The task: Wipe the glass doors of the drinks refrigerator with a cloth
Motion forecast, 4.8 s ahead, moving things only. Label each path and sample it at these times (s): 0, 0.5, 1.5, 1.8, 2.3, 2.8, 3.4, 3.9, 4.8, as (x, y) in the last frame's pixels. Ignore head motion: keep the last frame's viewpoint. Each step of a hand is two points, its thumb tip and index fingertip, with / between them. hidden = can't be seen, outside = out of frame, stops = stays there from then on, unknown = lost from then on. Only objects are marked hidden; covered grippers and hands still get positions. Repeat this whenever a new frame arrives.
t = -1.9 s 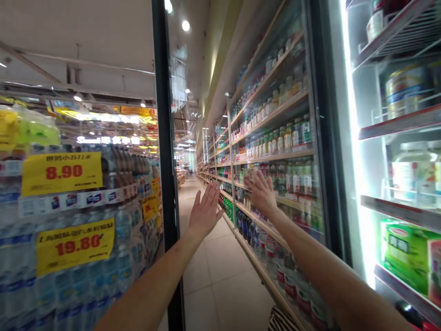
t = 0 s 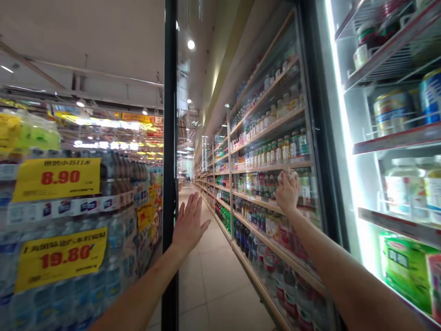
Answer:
small pale wiping cloth: (288, 177) (282, 181) (231, 189) (258, 172) (198, 168) (194, 215) (219, 220) (229, 245) (255, 236)
left hand: (207, 217)/(201, 197) (218, 211)/(211, 192) (211, 218)/(207, 197) (202, 224)/(198, 205) (167, 225)/(161, 203) (169, 247)/(167, 225) (196, 259)/(198, 235) (200, 260)/(200, 235) (225, 262)/(227, 239)
right hand: (277, 185)/(277, 172) (278, 193)/(274, 180) (237, 200)/(226, 189) (251, 182)/(249, 170) (199, 184)/(190, 172) (199, 231)/(186, 223) (224, 236)/(212, 229) (236, 255)/(223, 248) (256, 252)/(246, 238)

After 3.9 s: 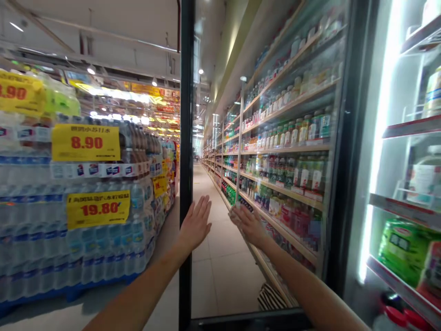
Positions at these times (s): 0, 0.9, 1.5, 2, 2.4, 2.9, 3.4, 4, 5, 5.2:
small pale wiping cloth: (236, 213) (260, 209) (263, 207) (252, 221) (304, 219) (306, 226) (305, 218) (305, 196) (315, 191) (271, 186)
left hand: (210, 221)/(211, 202) (232, 226)/(235, 208) (232, 226)/(234, 209) (236, 236)/(235, 217) (241, 240)/(240, 221) (246, 243)/(249, 224) (246, 235)/(249, 217) (237, 219)/(240, 201) (234, 205)/(233, 187) (234, 205)/(233, 187)
right hand: (242, 222)/(231, 215) (260, 222)/(252, 210) (267, 217)/(259, 206) (257, 231)/(249, 220) (291, 228)/(291, 214) (294, 235)/(296, 220) (295, 228)/(295, 214) (293, 205)/(294, 191) (304, 195)/(305, 183) (273, 198)/(265, 187)

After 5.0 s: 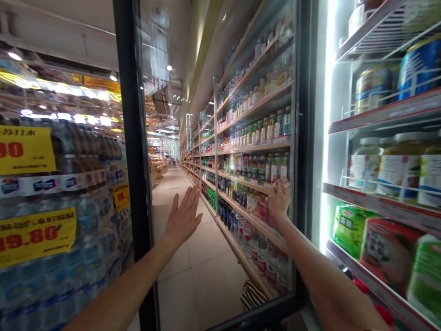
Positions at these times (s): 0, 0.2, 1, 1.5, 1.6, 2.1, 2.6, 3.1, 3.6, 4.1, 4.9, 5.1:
small pale wiping cloth: (280, 187) (239, 186) (257, 165) (241, 160) (258, 155) (219, 154) (193, 160) (153, 184) (156, 192) (181, 211) (201, 261) (212, 226)
left hand: (201, 212)/(199, 192) (201, 211)/(199, 192) (189, 196)/(185, 178) (189, 196)/(186, 179) (189, 196)/(186, 180) (173, 194)/(170, 176) (162, 197)/(162, 181) (130, 202)/(127, 179) (127, 220)/(126, 198) (153, 252)/(160, 228) (166, 278)/(176, 253) (172, 271)/(180, 246)
right hand: (271, 192)/(272, 180) (242, 198)/(234, 188) (253, 176)/(250, 164) (241, 172)/(235, 160) (250, 164)/(248, 151) (220, 166)/(211, 155) (197, 170)/(183, 162) (165, 189)/(147, 186) (161, 211)/(145, 201) (185, 231)/(171, 224) (208, 272)/(194, 265) (215, 244)/(204, 233)

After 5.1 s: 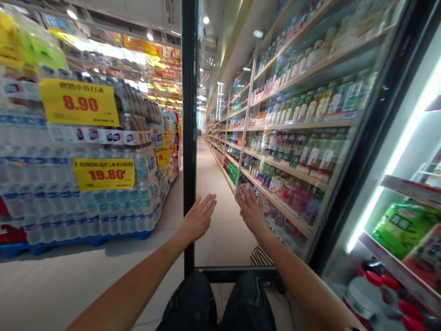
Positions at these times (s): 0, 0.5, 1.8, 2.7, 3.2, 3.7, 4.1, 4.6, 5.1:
small pale wiping cloth: (243, 193) (258, 196) (289, 185) (326, 185) (321, 177) (326, 170) (293, 156) (335, 141) (329, 134)
left hand: (209, 218)/(216, 202) (220, 211)/(227, 196) (238, 202)/(243, 186) (245, 194)/(249, 179) (245, 194)/(248, 179) (242, 180)/(245, 166) (243, 171)/(243, 156) (236, 157)/(237, 141) (236, 157)/(238, 140)
right hand: (244, 208)/(235, 197) (255, 207)/(250, 195) (283, 197)/(283, 183) (313, 190)/(319, 177) (310, 185)/(312, 172) (315, 177)/(317, 164) (295, 168)/(288, 155) (322, 148)/(325, 136) (315, 143)/(319, 128)

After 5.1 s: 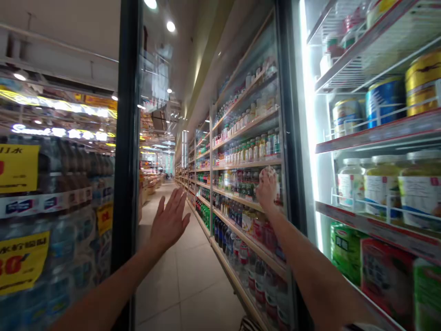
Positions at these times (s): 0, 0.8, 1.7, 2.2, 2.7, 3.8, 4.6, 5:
small pale wiping cloth: (268, 175) (226, 177) (249, 168) (247, 174) (232, 176) (226, 180) (183, 243) (162, 246)
left hand: (187, 212)/(187, 193) (183, 202)/(183, 182) (184, 202)/(182, 184) (184, 203)/(181, 184) (183, 213)/(180, 193) (168, 232)/(171, 210) (150, 262)/(158, 238) (136, 268)/(139, 240)
right hand: (260, 183)/(260, 170) (230, 188)/(220, 177) (242, 179)/(239, 166) (236, 184)/(235, 172) (225, 190)/(220, 178) (222, 193)/(217, 180) (191, 250)/(176, 245) (172, 256)/(157, 249)

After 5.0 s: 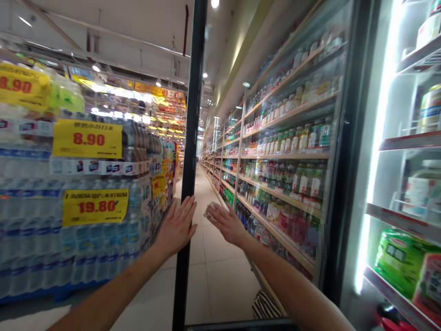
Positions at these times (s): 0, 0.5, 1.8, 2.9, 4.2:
small pale wiping cloth: (212, 212) (198, 228) (254, 215) (269, 209) (230, 175)
left hand: (197, 222)/(198, 204) (191, 225)/(191, 206) (215, 228)/(221, 211) (218, 231)/(220, 211) (238, 193)/(242, 178)
right hand: (219, 221)/(208, 213) (204, 240)/(193, 233) (255, 229)/(246, 216) (267, 221)/(262, 208) (271, 186)/(278, 172)

